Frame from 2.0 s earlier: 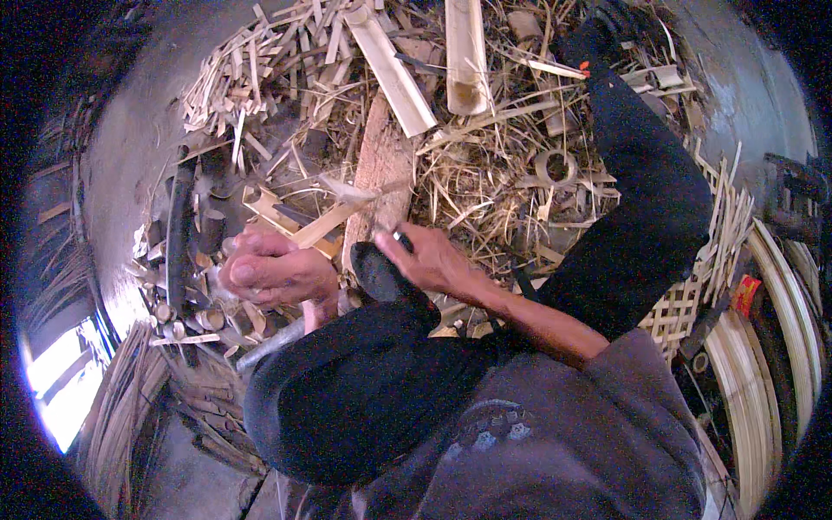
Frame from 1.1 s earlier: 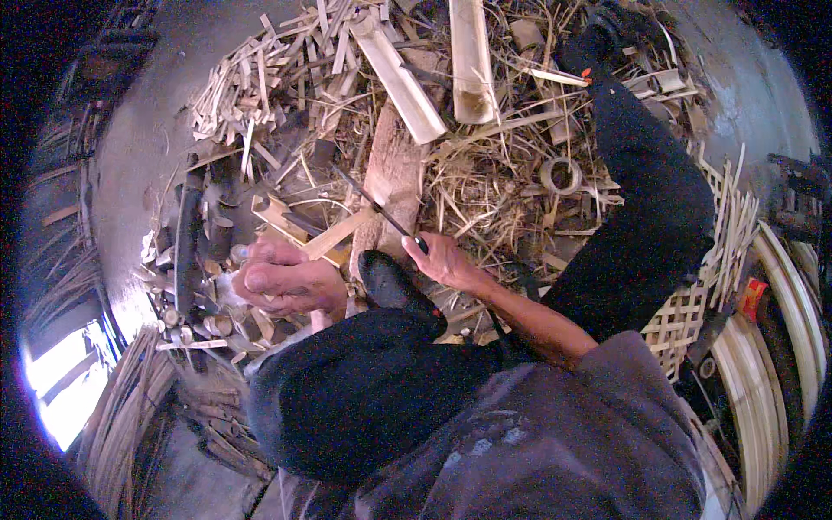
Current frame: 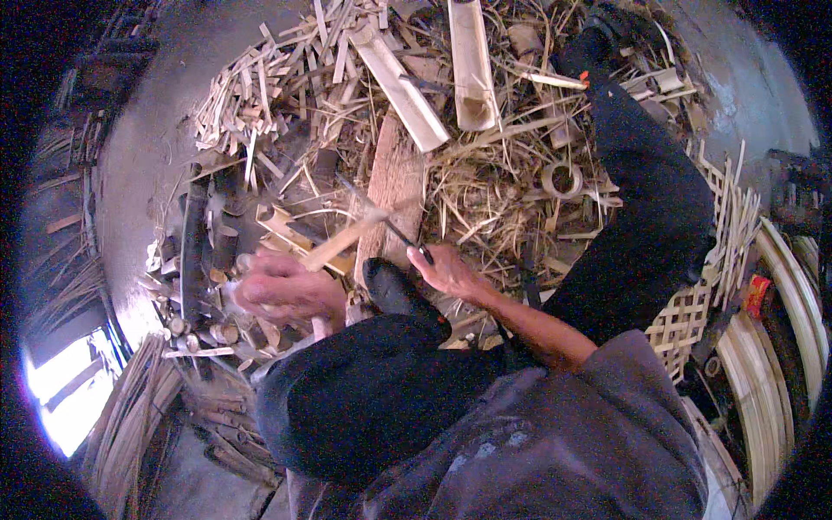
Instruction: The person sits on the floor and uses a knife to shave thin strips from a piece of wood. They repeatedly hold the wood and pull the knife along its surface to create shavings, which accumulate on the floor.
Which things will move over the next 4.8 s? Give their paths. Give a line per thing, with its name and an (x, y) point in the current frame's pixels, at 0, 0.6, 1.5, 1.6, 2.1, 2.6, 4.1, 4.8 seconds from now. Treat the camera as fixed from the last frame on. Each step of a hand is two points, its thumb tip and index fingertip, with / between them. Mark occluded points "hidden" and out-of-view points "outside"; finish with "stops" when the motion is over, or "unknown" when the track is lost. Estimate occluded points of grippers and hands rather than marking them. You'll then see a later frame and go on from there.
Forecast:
long knife with black handle: (387, 222) (384, 212) (393, 212) (405, 196) (346, 282) (374, 247) (372, 228) (357, 265)
thin pale bamboo strip: (331, 247) (326, 241) (326, 236) (332, 225) (306, 255) (307, 264) stops
thin pale bamboo strip: hidden hidden hidden (491, 153) (491, 153) (491, 153) (465, 161) (289, 192)
left hand: (246, 279)/(273, 271) (242, 267)/(266, 263) (235, 280)/(274, 262) (239, 270)/(279, 259) (231, 288)/(242, 272) (245, 292)/(248, 284) (347, 259)/(359, 257) (300, 188)/(330, 191)
right hand: (406, 247)/(424, 258) (409, 243)/(427, 265) (421, 244)/(432, 246) (431, 241)/(440, 257) (393, 287)/(408, 276) (413, 259)/(426, 249) (422, 224)/(427, 219) (408, 257)/(408, 271)

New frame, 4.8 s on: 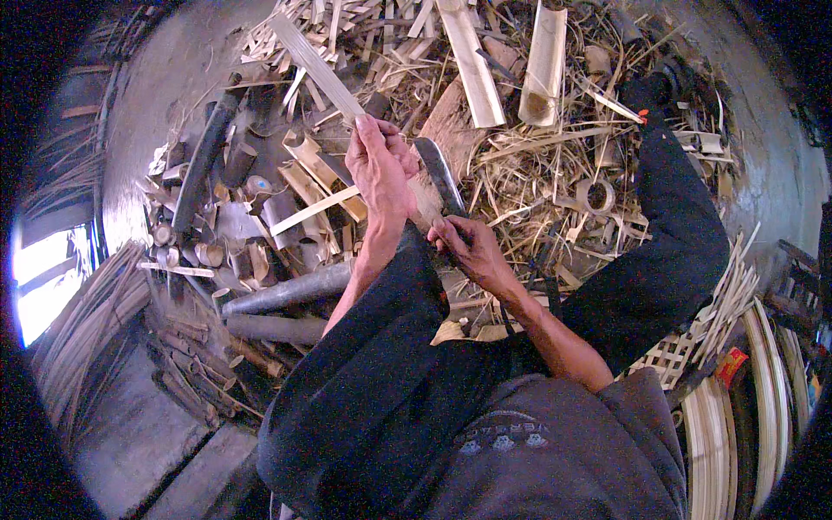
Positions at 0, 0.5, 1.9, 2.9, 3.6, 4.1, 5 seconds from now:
long knife with black handle: (446, 190) (436, 187) (503, 142) (503, 142) (503, 142) (503, 142) (401, 225)
thin pale bamboo strip: (318, 208) (318, 208) (339, 201) (400, 194) (427, 228) (381, 219) (341, 187)
thin pale bamboo strip: (354, 114) (344, 109) (458, 147) (531, 163) stops
left hand: (362, 117)/(389, 132) (364, 122)/(393, 133) (357, 192)/(364, 200) (366, 231)/(367, 209) (383, 260)/(381, 276) (340, 274)/(346, 271) (255, 212)/(269, 219)
right hand: (441, 223)/(433, 238) (442, 216)/(440, 224) (490, 213)/(503, 185) (439, 192)/(439, 150) (471, 204)/(487, 194) (504, 209)/(503, 172) (395, 252)/(409, 240)

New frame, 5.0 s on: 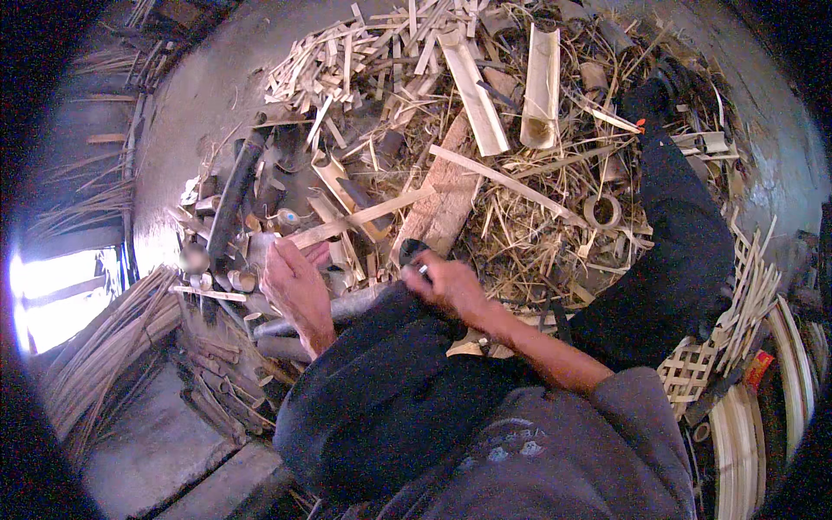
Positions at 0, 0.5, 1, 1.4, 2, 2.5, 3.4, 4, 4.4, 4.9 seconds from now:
long knife with black handle: (406, 250) (415, 234) (439, 214) (442, 220) (456, 218) (477, 228) stops
thin pale bamboo strip: (358, 218) (351, 213) (349, 200) (358, 200) (362, 194) (353, 188) (404, 205) (511, 174) (805, 228) hidden
thin pale bamboo strip: (510, 183) (510, 183) (510, 183) (510, 183) (510, 183) (510, 183) (510, 183) (555, 201) (816, 262) hidden
left hand: (282, 241)/(295, 247) (267, 229)/(284, 235) (271, 204)/(287, 202) (285, 199)/(296, 192) (274, 192)/(298, 192) (217, 202)/(252, 177) (318, 166)/(337, 167) (506, 187)/(509, 172) (527, 246)/(530, 237) (523, 254)/(530, 245)
right hand: (410, 275)/(423, 265) (423, 261)/(440, 259) (450, 241)/(467, 244) (448, 240)/(464, 247) (466, 246)/(482, 249) (408, 209)/(401, 233) (475, 247)/(483, 247) (542, 211)/(549, 197) (771, 306)/(776, 305) (680, 178)/(683, 173)

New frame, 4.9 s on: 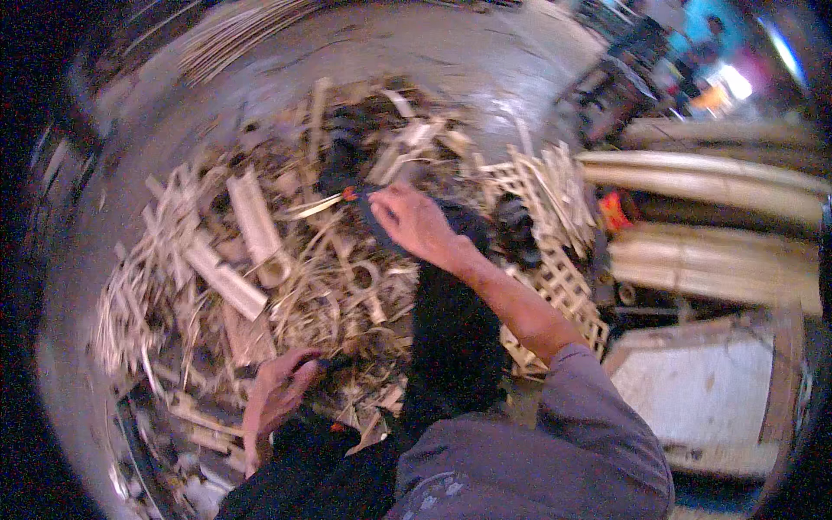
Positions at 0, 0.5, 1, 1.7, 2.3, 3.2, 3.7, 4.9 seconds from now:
long knife with black handle: (318, 364) (318, 364) (314, 369) (307, 377) (303, 318) (222, 364) (225, 360) (158, 319)
split bamboo half-section: (226, 278) (229, 271) (215, 304) (165, 402) (193, 371) (232, 372) (238, 366) (164, 362)
left hand: (315, 364)/(318, 354) (265, 373)/(268, 363) (200, 368)/(209, 356) (172, 397)/(163, 390) (206, 376)/(190, 369) (238, 376)/(225, 367) (244, 377)/(228, 364) (70, 255)/(72, 244)
right hand: (387, 208)/(390, 201) (280, 296)/(292, 287) (255, 345)/(253, 341) (339, 390)/(335, 371) (348, 385)/(341, 353) (251, 410)/(244, 400) (265, 420)/(261, 393) (177, 391)/(200, 352)

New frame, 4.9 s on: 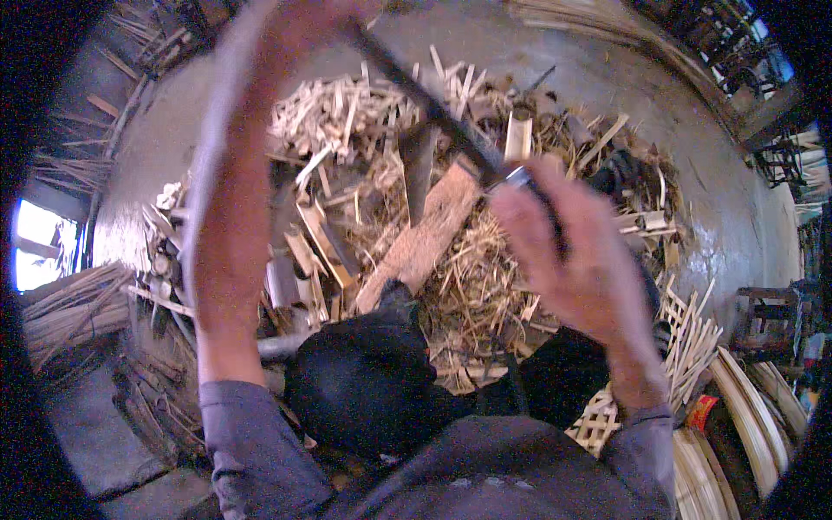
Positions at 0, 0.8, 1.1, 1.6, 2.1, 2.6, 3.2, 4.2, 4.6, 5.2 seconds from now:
long knife with black handle: (462, 136) (427, 206) (437, 209) (453, 209) (441, 239) (402, 268) (365, 234) (426, 252) (357, 238) (384, 241)
split bamboo half-section: (419, 166) (418, 201) (426, 186) (499, 176) stops
bamboo strip with dark outer skin: hidden hidden hidden (412, 202) (385, 220) (393, 229) (405, 225) (379, 217) (386, 219) (386, 220)
left hand: (421, 18)/(416, 14) (419, 111)/(422, 103) (431, 111)/(426, 113) (407, 113)/(409, 122) (308, 182)/(324, 198) (301, 196)/(319, 220) (324, 198)/(334, 209) (306, 180)/(310, 172) (312, 193)/(328, 201) (304, 185)/(326, 200)
right hand: (518, 201)/(528, 195) (450, 231)/(458, 237) (431, 229)/(439, 240) (483, 249)/(492, 245) (452, 285)/(467, 274) (413, 292)/(421, 289) (402, 278)/(407, 277) (433, 290)/(436, 291) (385, 285)/(395, 279) (413, 284)/(417, 281)

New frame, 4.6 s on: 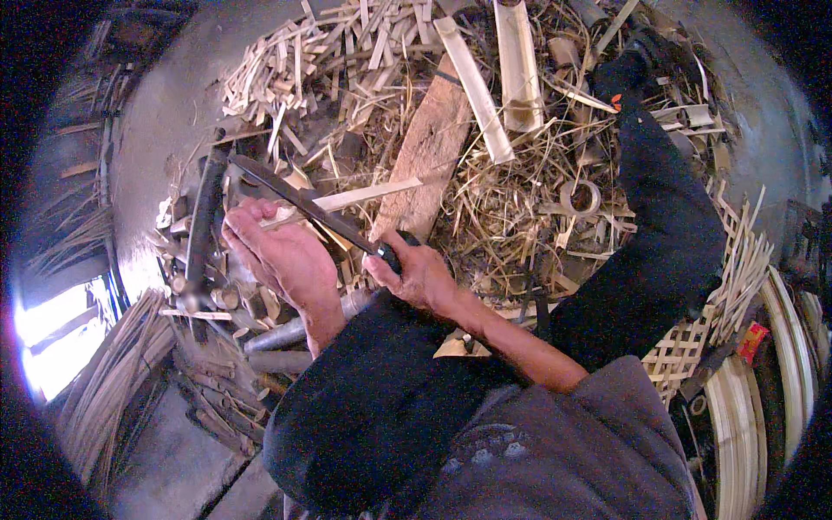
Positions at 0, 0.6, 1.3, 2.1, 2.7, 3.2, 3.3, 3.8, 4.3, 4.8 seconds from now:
long knife with black handle: (325, 218) (361, 207) (432, 206) (440, 207) (429, 213) (364, 220) (422, 206) (430, 210) (414, 203) (435, 197)
bamboo strip with dark outer skin: (331, 203) (334, 201) (313, 179) (325, 194) (334, 213) (348, 219) (347, 222) (346, 218) (346, 209) (336, 196)
left hand: (230, 217)/(255, 212) (219, 211)/(255, 209) (343, 167)/(333, 161) (264, 182)/(282, 174) (211, 225)/(248, 217) (210, 247)/(254, 254) (210, 248)/(254, 257) (223, 229)/(254, 221) (234, 226)/(262, 234) (240, 212)/(259, 205)
right hand: (370, 263)/(384, 248) (406, 248)/(413, 239) (451, 234)/(465, 232) (457, 244)/(466, 231) (439, 240)/(450, 237) (410, 247)/(425, 240) (429, 232)/(442, 226) (451, 230)/(465, 226) (415, 234)/(426, 232) (450, 228)/(464, 229)

